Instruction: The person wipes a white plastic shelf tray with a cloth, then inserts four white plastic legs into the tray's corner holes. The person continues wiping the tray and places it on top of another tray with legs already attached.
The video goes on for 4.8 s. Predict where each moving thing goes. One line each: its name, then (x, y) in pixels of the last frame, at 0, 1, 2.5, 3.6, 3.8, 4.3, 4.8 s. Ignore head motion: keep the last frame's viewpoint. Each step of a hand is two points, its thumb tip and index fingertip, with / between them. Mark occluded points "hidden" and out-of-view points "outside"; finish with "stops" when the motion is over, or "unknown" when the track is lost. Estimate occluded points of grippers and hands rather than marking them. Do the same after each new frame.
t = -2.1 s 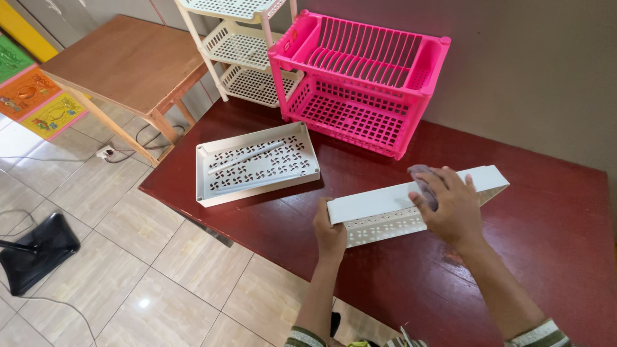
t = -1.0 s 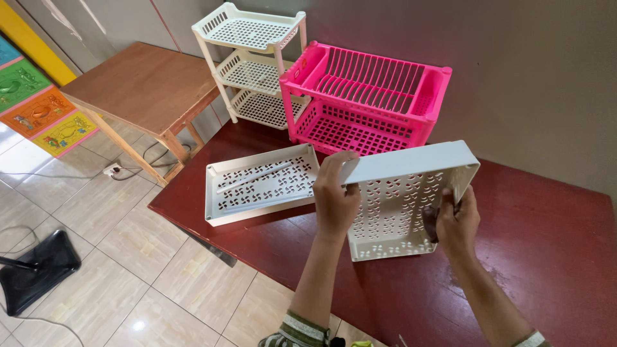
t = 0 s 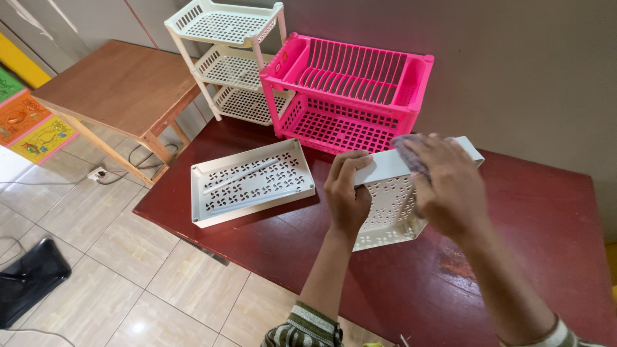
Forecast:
white perforated plastic tray: (405, 193) (410, 187) (407, 183) (394, 182) (410, 177) (394, 179) (393, 183)
purple-grey cloth: (411, 154) (376, 173) (383, 169) (425, 153) (368, 180) (408, 161) (424, 163)
left hand: (357, 175)/(367, 161) (362, 173)/(353, 153) (364, 186)/(352, 158) (355, 188)/(354, 156) (362, 172)/(350, 154) (355, 187)/(352, 156) (352, 180)/(352, 154)
right hand: (415, 168)/(408, 132) (386, 187)/(381, 160) (387, 180)/(382, 156) (425, 155)/(422, 136) (367, 194)/(365, 170) (411, 170)/(408, 151) (426, 162)/(425, 151)

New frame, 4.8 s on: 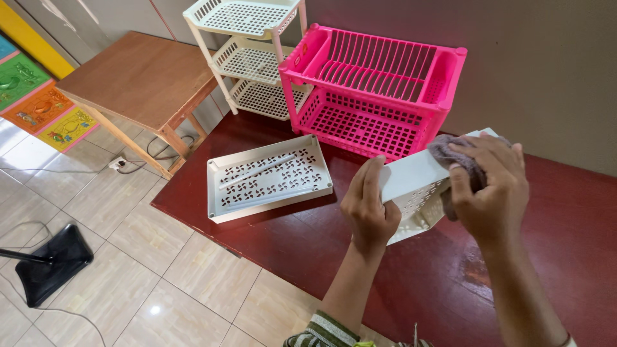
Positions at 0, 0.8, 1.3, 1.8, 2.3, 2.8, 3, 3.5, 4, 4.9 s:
white perforated plastic tray: (420, 185) (420, 185) (423, 189) (429, 180) (440, 186) (433, 185) (440, 190) (437, 180) (427, 184) (444, 172)
purple-grey cloth: (455, 164) (447, 160) (465, 157) (410, 175) (399, 188) (419, 175) (399, 192) (415, 172) (459, 157) (402, 177)
left hand: (376, 180)/(377, 153) (379, 189)/(374, 154) (378, 192)/(376, 155) (389, 187)/(373, 158) (388, 181)/(372, 156) (384, 189)/(373, 160) (386, 185)/(373, 162) (394, 191)/(374, 158) (377, 189)/(373, 154) (397, 175)/(371, 151)
right hand: (457, 163)/(456, 150) (448, 161)/(450, 150) (463, 153)/(462, 139) (414, 183)/(412, 163) (397, 200)/(396, 178) (417, 180)/(420, 161) (393, 201)/(397, 181) (417, 183)/(419, 165) (455, 159)/(455, 143) (405, 192)/(404, 173)

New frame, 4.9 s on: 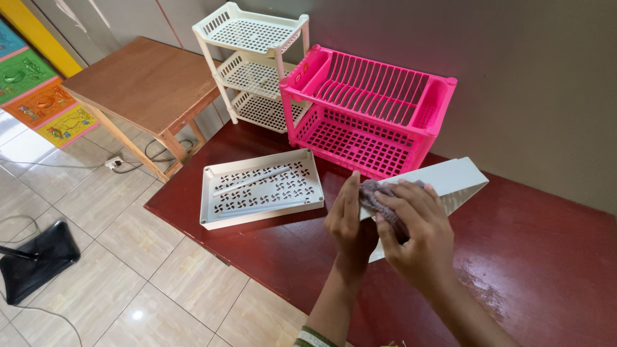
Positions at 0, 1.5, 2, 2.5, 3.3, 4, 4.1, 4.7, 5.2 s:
white perforated plastic tray: (419, 198) (422, 203) (403, 203) (404, 206) (403, 206) (399, 206) (401, 204) (399, 206) (397, 209)
purple-grey cloth: (381, 200) (371, 205) (412, 180) (444, 179) (440, 175) (434, 176) (406, 185) (440, 174) (412, 192)
left hand: (375, 198)/(353, 173) (366, 196)/(351, 174) (355, 208)/(351, 175) (355, 209)/(353, 175) (357, 208)/(355, 174) (355, 203)/(350, 172) (358, 204)/(350, 174) (356, 203)/(350, 171) (362, 202)/(354, 173)
right hand: (383, 214)/(383, 196) (368, 217)/(371, 202) (411, 188)/(419, 172) (435, 175)/(447, 174) (437, 179)/(445, 166) (432, 181)/(438, 171) (407, 195)/(413, 181) (439, 181)/(445, 171) (420, 209)/(421, 178)

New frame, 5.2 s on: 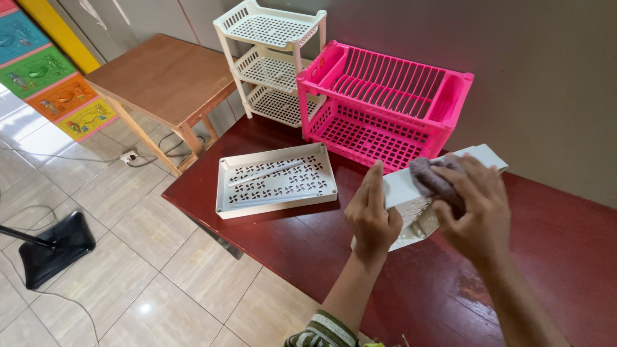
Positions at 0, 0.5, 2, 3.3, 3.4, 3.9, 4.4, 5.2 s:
white perforated plastic tray: (419, 196) (427, 187) (394, 223) (407, 223) (404, 221) (393, 223) (400, 223) (404, 224)
purple-grey cloth: (434, 180) (400, 183) (459, 207) (348, 225) (349, 225) (420, 210) (375, 220) (354, 227)
left hand: (383, 189)/(376, 160) (384, 186)/(372, 157) (322, 219)/(327, 204) (333, 220)/(328, 208) (331, 220)/(328, 208) stops
right hand: (441, 198)/(443, 167) (400, 190)/(395, 170) (470, 215)/(467, 193) (348, 230)/(353, 210) (352, 231)/(357, 209) (424, 209)/(433, 193) (376, 226)/(383, 207) (357, 233)/(359, 213)

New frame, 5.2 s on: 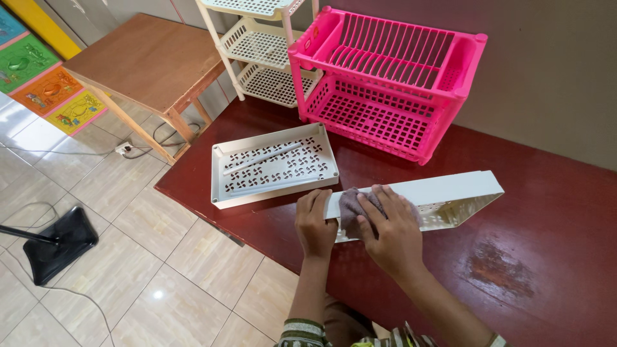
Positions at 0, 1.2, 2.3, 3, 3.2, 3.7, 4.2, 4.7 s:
purple-grey cloth: (359, 210) (433, 194) (474, 187) (397, 197) (441, 184) (344, 209) (447, 184) (377, 201)
right hand: (361, 217)/(362, 196) (437, 192)/(442, 174) (481, 178)/(484, 166) (398, 202)/(404, 182) (446, 181)/(451, 165) (338, 222)/(338, 198) (453, 182)/(458, 166) (377, 208)/(385, 187)

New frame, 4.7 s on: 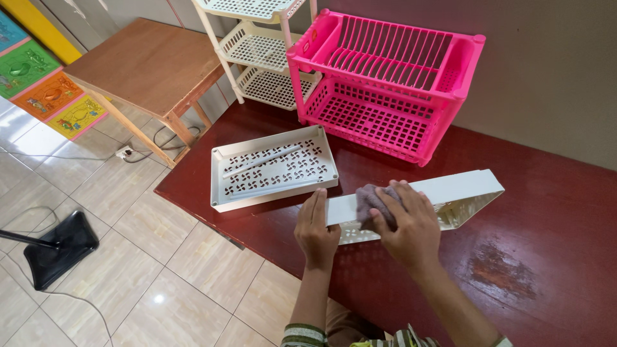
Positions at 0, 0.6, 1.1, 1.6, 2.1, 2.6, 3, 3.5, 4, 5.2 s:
purple-grey cloth: (375, 204) (388, 202) (435, 196) (353, 214) (452, 193) (347, 212) (396, 202) (377, 197) (336, 216) (362, 207)
left hand: (326, 210)/(322, 190) (327, 209)/(323, 193) (326, 211)/(327, 193) (333, 213)/(328, 195) (327, 213)/(328, 196) (331, 204)/(318, 185) (317, 212)/(312, 203) (321, 215)/(309, 192) (328, 218)/(307, 185) (321, 224)/(312, 187)
right hand: (375, 211)/(384, 191) (388, 207)/(394, 190) (436, 195)/(445, 179) (354, 223)/(358, 203) (454, 190)/(460, 178) (334, 221)/(333, 200) (393, 219)/(405, 190) (378, 206)/(381, 186) (341, 232)/(340, 204) (355, 220)/(360, 195)

